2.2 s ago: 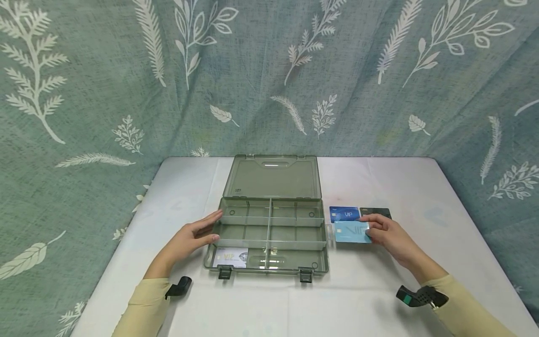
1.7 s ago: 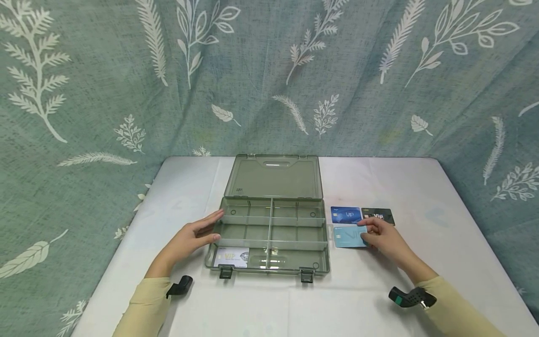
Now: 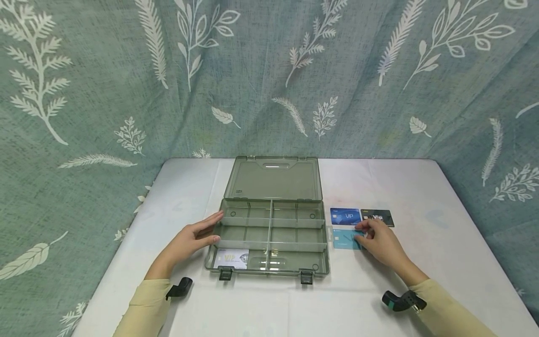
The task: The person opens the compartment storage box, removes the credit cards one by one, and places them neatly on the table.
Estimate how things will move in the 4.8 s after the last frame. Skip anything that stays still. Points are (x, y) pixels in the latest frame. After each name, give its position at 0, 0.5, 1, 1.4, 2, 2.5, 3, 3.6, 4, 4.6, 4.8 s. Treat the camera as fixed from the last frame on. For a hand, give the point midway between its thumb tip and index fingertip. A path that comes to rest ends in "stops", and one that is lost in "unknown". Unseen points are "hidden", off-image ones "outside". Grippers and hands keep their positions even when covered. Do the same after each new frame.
right hand: (345, 232) (339, 228) (324, 226) (310, 226) (285, 231) (268, 233) (252, 235) (237, 243) (234, 248) (229, 250) (228, 250)

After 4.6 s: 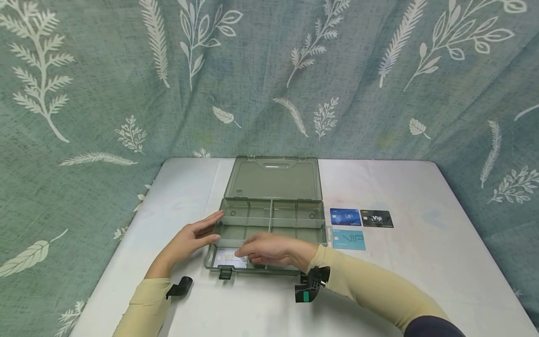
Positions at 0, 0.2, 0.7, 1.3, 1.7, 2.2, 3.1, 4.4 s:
white VIP card: (231, 258) (231, 258) (229, 258) (228, 257) (224, 254) (221, 252) (222, 253) (234, 253)
right hand: (229, 250) (228, 249) (228, 250) (230, 248) (225, 244) (223, 241) (215, 246) (229, 245)

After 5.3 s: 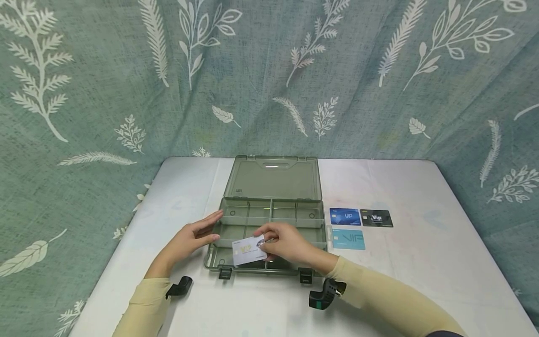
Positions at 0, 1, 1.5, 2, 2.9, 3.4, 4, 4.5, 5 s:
white VIP card: (249, 250) (274, 243) (290, 240) (307, 238) (342, 235) (358, 235) (376, 237) (382, 238) (381, 239)
right hand: (248, 242) (274, 234) (289, 232) (306, 230) (342, 227) (357, 226) (374, 228) (380, 229) (377, 233)

